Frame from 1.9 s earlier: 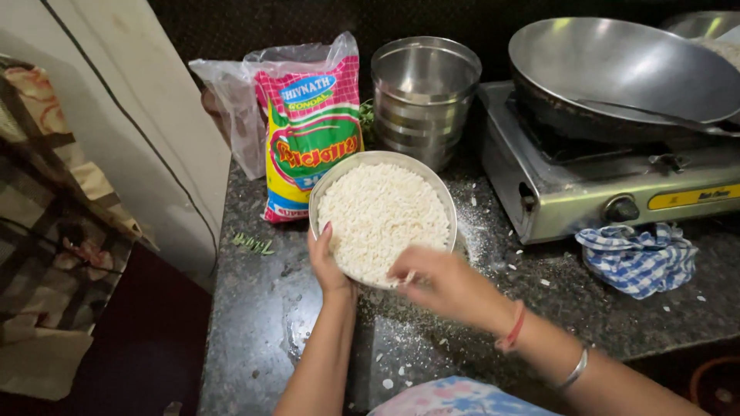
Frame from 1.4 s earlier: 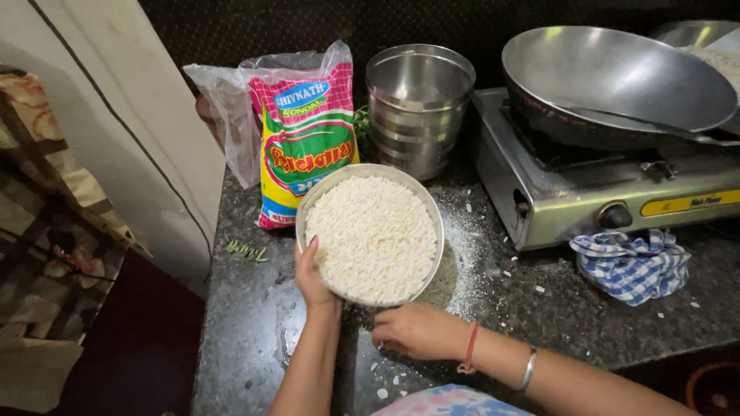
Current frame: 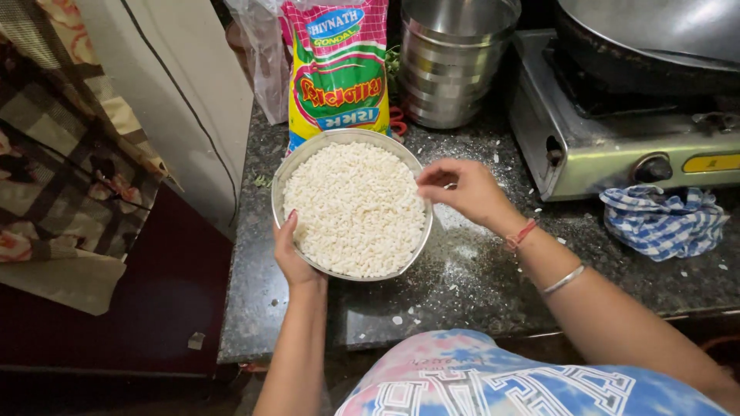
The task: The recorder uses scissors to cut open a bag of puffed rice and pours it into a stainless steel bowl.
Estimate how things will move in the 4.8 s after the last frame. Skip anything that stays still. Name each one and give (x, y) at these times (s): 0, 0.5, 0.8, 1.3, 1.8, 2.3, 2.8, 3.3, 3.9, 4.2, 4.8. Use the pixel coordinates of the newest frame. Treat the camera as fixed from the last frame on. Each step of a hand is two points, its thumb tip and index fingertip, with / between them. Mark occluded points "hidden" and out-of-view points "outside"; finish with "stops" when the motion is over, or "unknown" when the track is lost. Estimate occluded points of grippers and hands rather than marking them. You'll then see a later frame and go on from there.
round steel sieve of puffed rice: (353, 205) (386, 197) (382, 199) (386, 202) (415, 210) (436, 210) (457, 196) (447, 187) (432, 169) (433, 178) (431, 177)
left hand: (292, 216)/(291, 194) (329, 204)/(325, 183) (327, 204)/(326, 183) (332, 205)/(331, 185) (353, 208)/(357, 194) (360, 181)/(368, 170) (373, 174)/(377, 159) (365, 164)/(364, 145) (358, 158)/(351, 137) (347, 147)/(356, 133) (343, 150)/(360, 140)
right hand: (423, 195)/(424, 184) (488, 228)/(483, 224) (460, 298)/(454, 287) (473, 267)/(470, 263) (480, 178)/(473, 176) (501, 181)/(478, 185) (524, 148)/(486, 159) (516, 144)/(481, 157) (511, 154)/(490, 152) (513, 138)/(479, 149) (511, 137)/(478, 149)

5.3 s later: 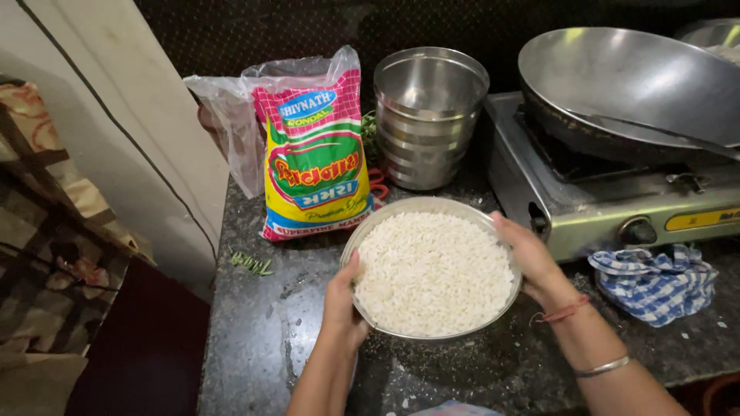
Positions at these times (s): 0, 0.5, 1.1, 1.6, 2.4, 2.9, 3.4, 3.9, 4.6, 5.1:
round steel sieve of puffed rice: (431, 268) (433, 266) (427, 266) (420, 262) (431, 218) (431, 147) (436, 143) (443, 158) (421, 189) (421, 233)
left hand: (357, 253)/(378, 247) (360, 251)/(382, 241) (352, 254)/(376, 243) (335, 245)/(342, 224) (305, 201)/(338, 179) (269, 118)/(339, 97) (275, 105)/(334, 95) (291, 129)/(345, 112) (297, 170)/(334, 142) (306, 209)/(337, 179)
right hand: (491, 221)/(477, 223) (428, 280)/(415, 222) (451, 285)/(429, 278) (489, 217)/(473, 201) (511, 165)/(477, 168) (556, 62)/(501, 85) (558, 61)/(513, 90) (554, 87)/(503, 121) (530, 132)/(485, 143) (519, 186)/(494, 178)

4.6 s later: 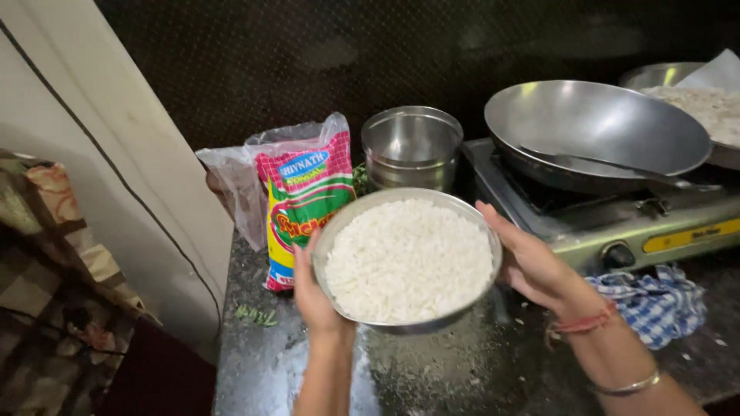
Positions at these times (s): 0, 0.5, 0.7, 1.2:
round steel sieve of puffed rice: (407, 259) (411, 297) (419, 292) (415, 299)
left hand: (301, 249)/(331, 222) (308, 282)/(335, 252) (315, 289)/(339, 258) (320, 293)/(336, 261)
right hand: (492, 208)/(459, 215) (492, 251)/(472, 243) stops

